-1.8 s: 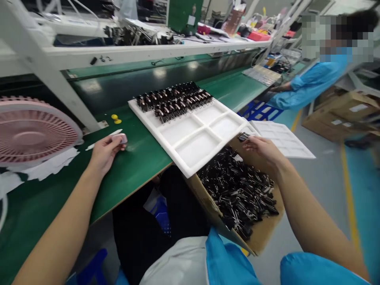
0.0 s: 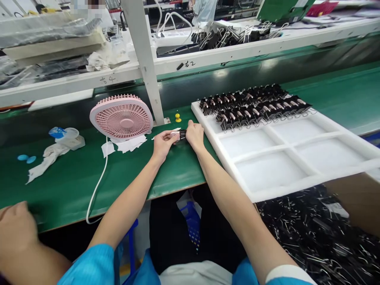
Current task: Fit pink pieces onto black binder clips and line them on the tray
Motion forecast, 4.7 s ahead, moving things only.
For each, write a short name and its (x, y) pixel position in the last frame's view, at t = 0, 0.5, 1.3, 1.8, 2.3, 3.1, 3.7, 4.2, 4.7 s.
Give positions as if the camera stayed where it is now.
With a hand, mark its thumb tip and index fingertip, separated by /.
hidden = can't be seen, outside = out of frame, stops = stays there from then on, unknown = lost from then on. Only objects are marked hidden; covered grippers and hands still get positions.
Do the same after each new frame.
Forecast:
pink square piece: (176, 136) (169, 130) (170, 130) (173, 135) (178, 141) (178, 137) (176, 134) (178, 136) (168, 144)
black binder clip: (183, 135) (176, 132) (170, 139) (170, 143) (174, 148) (170, 139) (166, 137) (169, 139) (164, 142)
black binder clip: hidden hidden hidden hidden (329, 166) (184, 136) (186, 131) (184, 135) (174, 145)
left hand: (182, 135)/(177, 132) (176, 130)/(170, 125) (178, 130)/(173, 124) (181, 136)/(175, 132) (183, 141)/(183, 139) (181, 140)/(180, 136) (179, 137)/(178, 131) (181, 139)/(182, 132) (167, 125)/(168, 129)
right hand: (190, 119)/(184, 129) (185, 121)/(178, 133) (309, 218)/(316, 221) unknown

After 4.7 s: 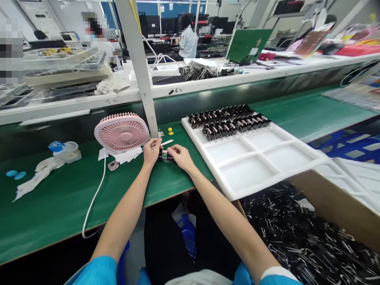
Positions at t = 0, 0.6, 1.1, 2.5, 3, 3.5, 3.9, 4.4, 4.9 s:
pink square piece: (164, 154) (206, 134) (207, 135) hidden hidden hidden hidden hidden hidden
black binder clip: (160, 153) (203, 132) (203, 133) hidden hidden hidden hidden hidden hidden
black binder clip: (170, 155) (209, 136) (210, 138) hidden hidden hidden hidden hidden hidden
pink square piece: (113, 165) (113, 165) (113, 165) (107, 168) (109, 167) (164, 152) (161, 147) stops
black binder clip: hidden hidden hidden hidden hidden (272, 158) (172, 148) stops
left hand: (163, 138)/(163, 141) (159, 137)/(164, 142) (159, 135)/(163, 141) (109, 168)/(110, 164) (114, 167)/(107, 166) (163, 150)/(163, 151) (161, 146)/(161, 147) (168, 148)/(164, 146) (162, 144)/(160, 144)
right hand: (168, 149)/(170, 154) (205, 134)/(208, 138) (205, 137)/(208, 134) (265, 210)/(275, 218) unknown

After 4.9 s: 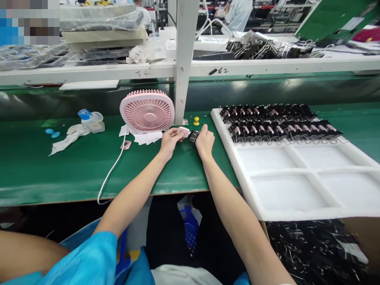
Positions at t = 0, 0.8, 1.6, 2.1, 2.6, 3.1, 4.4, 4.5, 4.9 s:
pink square piece: (184, 133) (185, 134) (180, 128) (184, 130) (184, 130) (187, 142) (190, 139) stops
black binder clip: (194, 137) (191, 137) (175, 134) (177, 135) (179, 138) (180, 149) (181, 140) stops
black binder clip: hidden hidden hidden hidden hidden (254, 162) (199, 135) (199, 135) (197, 139)
left hand: (187, 131)/(183, 131) (190, 133)/(185, 134) (181, 121)/(179, 126) (189, 124)/(185, 125) (191, 131)/(188, 128) (192, 140)/(194, 140) (194, 143)/(191, 135) (194, 143)/(192, 135) (193, 145)/(195, 137)
right hand: (206, 122)/(195, 134) (202, 123)/(193, 134) (229, 243)/(231, 251) (293, 218)/(297, 217) unknown

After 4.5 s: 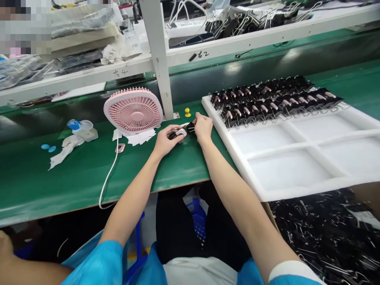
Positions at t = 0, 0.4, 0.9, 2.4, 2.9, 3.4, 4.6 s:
pink square piece: (181, 133) (182, 134) (181, 134) (361, 107) (361, 113) stops
black binder clip: (172, 135) (174, 137) (173, 136) (355, 104) (353, 108) stops
black binder clip: (191, 127) (189, 131) (188, 132) (368, 110) (368, 119) stops
pink square piece: (120, 148) (120, 148) (120, 148) hidden hidden (191, 130) (186, 134)
right hand: (198, 112)/(194, 121) (195, 115)/(193, 124) (194, 117)/(192, 125) (360, 112)/(367, 109) outside (300, 201)/(310, 198) unknown

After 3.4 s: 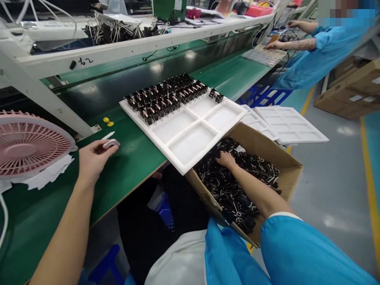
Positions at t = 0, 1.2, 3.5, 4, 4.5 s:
pink square piece: (112, 144) (95, 155) (93, 156) (91, 146) (96, 146)
black binder clip: hidden hidden (115, 149) (97, 153) (99, 154)
left hand: (119, 146)/(113, 141) (109, 150)/(110, 143) (108, 153)/(107, 147) (96, 142)/(88, 138) (104, 145)/(97, 139)

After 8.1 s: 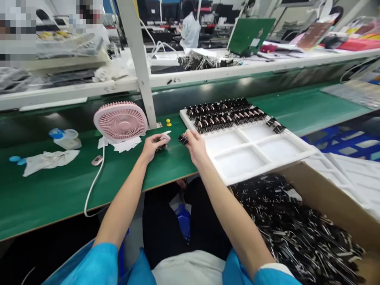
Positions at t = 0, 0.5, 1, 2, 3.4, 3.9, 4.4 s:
pink square piece: (166, 139) (167, 141) (167, 139) (163, 139) (172, 161) (277, 123) (275, 123)
black binder clip: (161, 146) (161, 144) (158, 142) (156, 141) (165, 157) (274, 119) (271, 121)
black binder clip: (183, 139) (172, 137) (174, 134) (169, 137) (178, 165) (278, 129) (279, 126)
pink square piece: (97, 160) (97, 160) (97, 160) (97, 160) (97, 160) (106, 149) (117, 137)
left hand: (168, 141)/(167, 137) (169, 144)/(169, 140) (169, 141)/(168, 137) (165, 139)/(165, 134) (133, 138)/(133, 140) unknown
right hand: (187, 131)/(187, 132) (171, 124)/(170, 132) (179, 120)/(174, 128) (174, 122)/(171, 132) (172, 157)/(175, 165) (281, 122)/(278, 128) (275, 124)/(276, 127)

